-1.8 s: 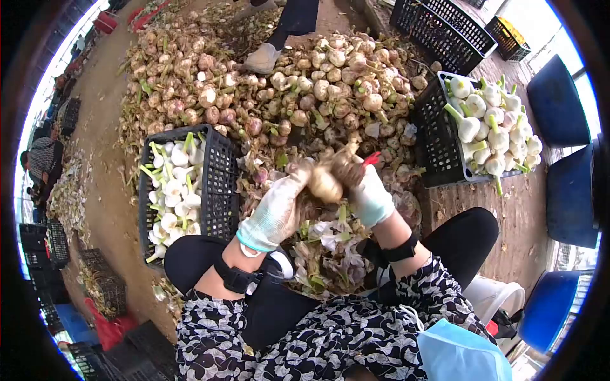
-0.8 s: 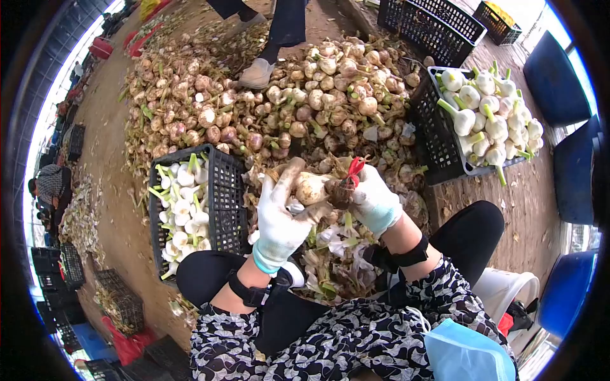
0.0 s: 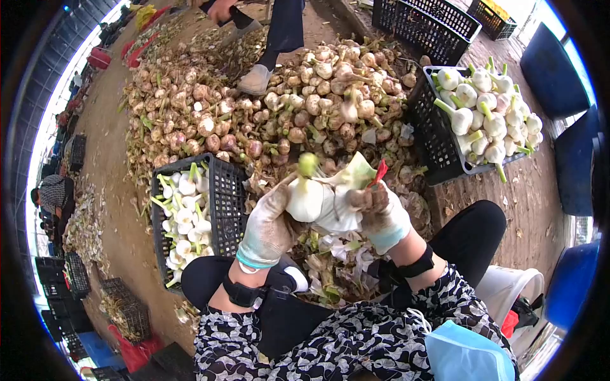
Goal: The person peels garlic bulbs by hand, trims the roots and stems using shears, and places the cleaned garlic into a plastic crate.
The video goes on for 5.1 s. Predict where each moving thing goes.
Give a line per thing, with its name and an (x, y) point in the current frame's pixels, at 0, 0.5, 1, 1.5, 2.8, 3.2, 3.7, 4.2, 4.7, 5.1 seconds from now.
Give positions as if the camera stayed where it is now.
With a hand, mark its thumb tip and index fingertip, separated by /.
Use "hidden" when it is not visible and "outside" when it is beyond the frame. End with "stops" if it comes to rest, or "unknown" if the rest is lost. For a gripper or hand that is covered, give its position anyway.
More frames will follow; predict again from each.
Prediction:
small red-handled cutting tool: (380, 172) (411, 143) (357, 183) (365, 169) (344, 196) (384, 140) (543, 103) (552, 137) (556, 106) (321, 205)
large garlic bulb: (306, 199) (309, 207) (311, 200) (300, 195) (275, 208) (371, 146) (523, 110) hidden hidden hidden
left hand: (278, 183)/(308, 169) (312, 220)/(315, 179) (313, 217)/(315, 174) (302, 212)/(297, 168) (259, 182)/(276, 168) (266, 174)/(282, 155) (274, 177)/(288, 167) (283, 177)/(295, 166) (278, 179)/(292, 167) (265, 182)/(267, 167)
right hand: (356, 189)/(345, 187) (391, 143)/(381, 140) (320, 181)/(322, 185) (328, 183)/(334, 181) (340, 201)/(334, 193) (371, 139)/(372, 148) (529, 107)/(529, 110) (537, 127)/(529, 126) (532, 107)/(530, 100) (326, 209)/(333, 207)

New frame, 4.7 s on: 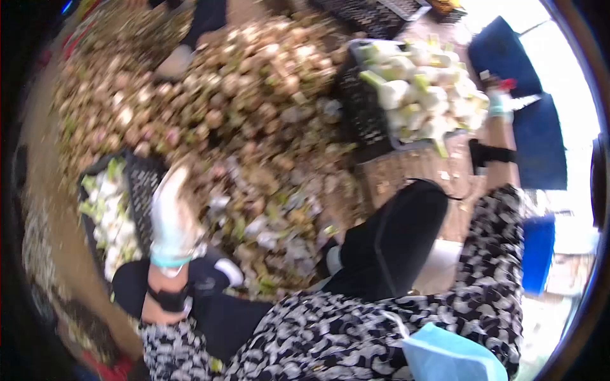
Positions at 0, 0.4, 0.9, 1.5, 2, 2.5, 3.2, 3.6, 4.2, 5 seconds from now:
small red-handled cutting tool: (505, 85) (239, 193) (267, 148) (273, 167) (260, 166) (268, 172) (260, 180) (277, 151) (250, 190) (268, 158)
garlic bulb with green stem: hidden hidden (232, 184) (215, 187) (206, 186) (207, 186) (215, 196) (218, 192) (213, 193) (192, 193)
left hand: (178, 169)/(194, 153) (168, 174)/(171, 157) (180, 185)/(191, 177) (221, 206)/(195, 169) (218, 202)/(196, 168) (191, 184)/(206, 163) (222, 213)/(212, 171) (219, 208)/(214, 173) (219, 206)/(208, 169) (173, 175)/(190, 161)
right hand: (476, 84)/(474, 78) (244, 196)/(252, 193) (243, 153)/(229, 161) (233, 177)/(232, 167) (231, 184)/(224, 170) (238, 186)/(231, 176) (263, 189)/(257, 183) (240, 167)/(240, 175) (242, 187)/(242, 178) (240, 165)/(240, 162)

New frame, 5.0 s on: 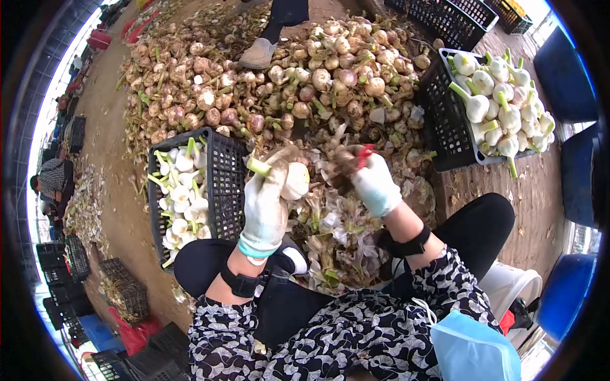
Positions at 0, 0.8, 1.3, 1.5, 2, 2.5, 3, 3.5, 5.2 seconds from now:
small red-handled cutting tool: (363, 156) (364, 155) (344, 187) (313, 196) (367, 156) (349, 154) (355, 161) (339, 170) (346, 164)
garlic bulb with green stem: (293, 180) (276, 188) (259, 190) (277, 190) hidden hidden hidden hidden hidden
pinkish garlic bulb: hidden hidden hidden hidden hidden (303, 184) (303, 170) (296, 174) (307, 186)
left hand: (277, 160)/(293, 149) (244, 161)/(266, 160) (237, 162)/(257, 163) (243, 168)/(260, 170) (175, 173)/(173, 161) (285, 172)/(300, 168) (313, 185)/(294, 152) (278, 161)/(287, 148) (307, 197)/(306, 161)
right hand: (337, 159)/(336, 157) (341, 165)/(330, 168) (320, 195)/(319, 188) (292, 199)/(293, 179) (365, 162)/(369, 160) (338, 162)/(323, 143) (324, 161)/(319, 153) (320, 175)/(318, 159) (327, 165)/(313, 154)

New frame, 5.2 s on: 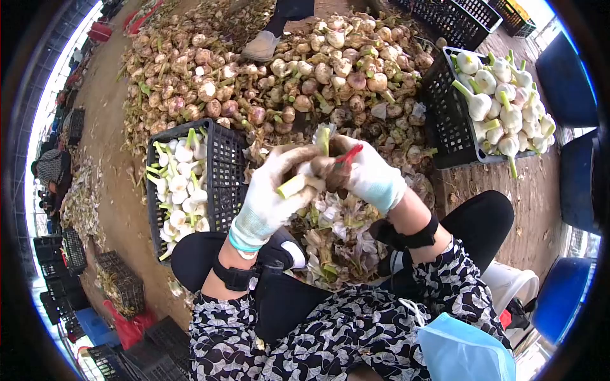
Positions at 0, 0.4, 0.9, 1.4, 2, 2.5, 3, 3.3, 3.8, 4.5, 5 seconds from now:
small red-handled cutting tool: (350, 156) (366, 143) (350, 161) (367, 155) (320, 180) (355, 156) (328, 185) (381, 156) (358, 218) (381, 140) (356, 141)
pinkish garlic bulb: (310, 177) (305, 168) (305, 166) (285, 166) (280, 165) (270, 170) (195, 175) hidden hidden hidden hidden
left hand: (310, 187)/(310, 152) (310, 183)/(297, 139) (310, 180)/(296, 134) (255, 158)/(282, 131) (264, 158)/(272, 138) (242, 159)/(261, 134) (174, 156)/(180, 141) (218, 150)/(195, 134) (271, 154)/(265, 135) (313, 171)/(303, 143) (310, 173)/(292, 137)
right hand: (331, 156)/(316, 145) (331, 150)/(325, 147) (319, 164)/(324, 159) (332, 160)/(329, 157) (303, 172)/(313, 150) (348, 171)/(342, 167) (327, 186)/(333, 185) (382, 165)/(388, 160) (371, 216)/(374, 211) (342, 143)/(331, 137) (331, 163)/(323, 149)

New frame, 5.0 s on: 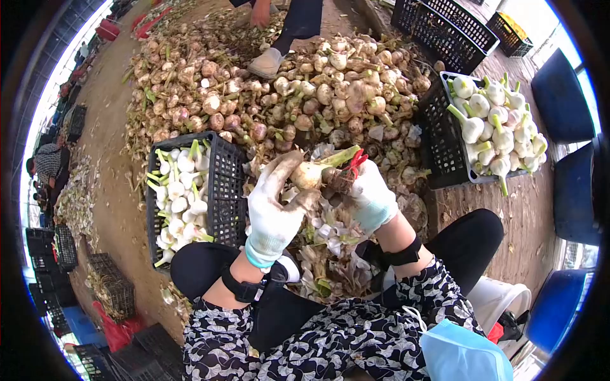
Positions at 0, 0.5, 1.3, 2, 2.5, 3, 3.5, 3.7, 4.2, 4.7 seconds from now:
small red-handled cutting tool: (356, 163) (351, 178) (346, 194) (364, 171) (382, 161) (380, 161) (344, 184) (379, 165) (379, 170) (309, 212)
garlic bulb with long green stem: (307, 175) (307, 176) (308, 181) (318, 188) (316, 186) (314, 182) (310, 180) (314, 182) (282, 191) (212, 199)
left hand: (312, 191)/(297, 156) (312, 180)/(302, 155) (311, 195)/(309, 159) (322, 203)/(318, 171) (316, 198)/(314, 166) (305, 195)/(305, 157) (306, 193)/(305, 160) (305, 196)/(301, 157) (259, 165)/(281, 149) (207, 189)/(196, 166)
right hand: (332, 182)/(325, 168) (332, 174)/(328, 163) (346, 196)/(347, 194) (334, 170)/(336, 165) (351, 170)/(349, 154) (358, 172)/(351, 168) (337, 177)/(340, 166) (353, 171)/(348, 159) (335, 168)/(331, 158) (296, 217)/(293, 215)

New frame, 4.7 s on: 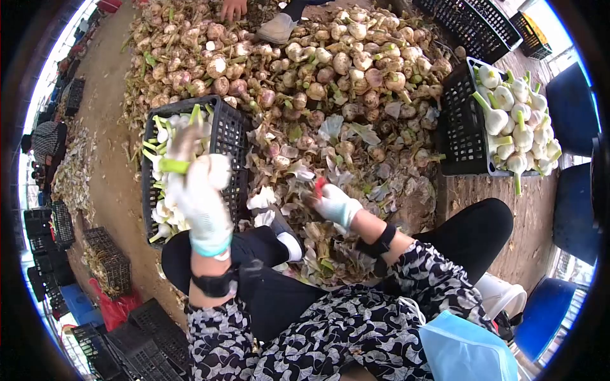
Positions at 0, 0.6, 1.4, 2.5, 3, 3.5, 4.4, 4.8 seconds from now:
small red-handled cutting tool: (318, 188) (347, 153) (331, 141) (331, 125) (333, 119) (313, 116) (335, 141) (342, 147)
garlic bulb with green stem: hidden hidden hidden (264, 135) (266, 134) (257, 138) (262, 154) (279, 162)
left hand: (209, 159)/(197, 133) (283, 176)/(280, 153) (224, 161)/(227, 147) (281, 157)/(247, 115) (277, 155)/(246, 112) (271, 154)/(239, 112) (284, 172)/(268, 127) (290, 186)/(283, 130)
right hand: (305, 192)/(300, 190) (302, 202)/(285, 181) (333, 165)/(328, 167) (284, 136)/(285, 117) (292, 133)/(283, 119) (286, 136)/(276, 122) (318, 162)/(294, 142) (329, 153)/(328, 144)

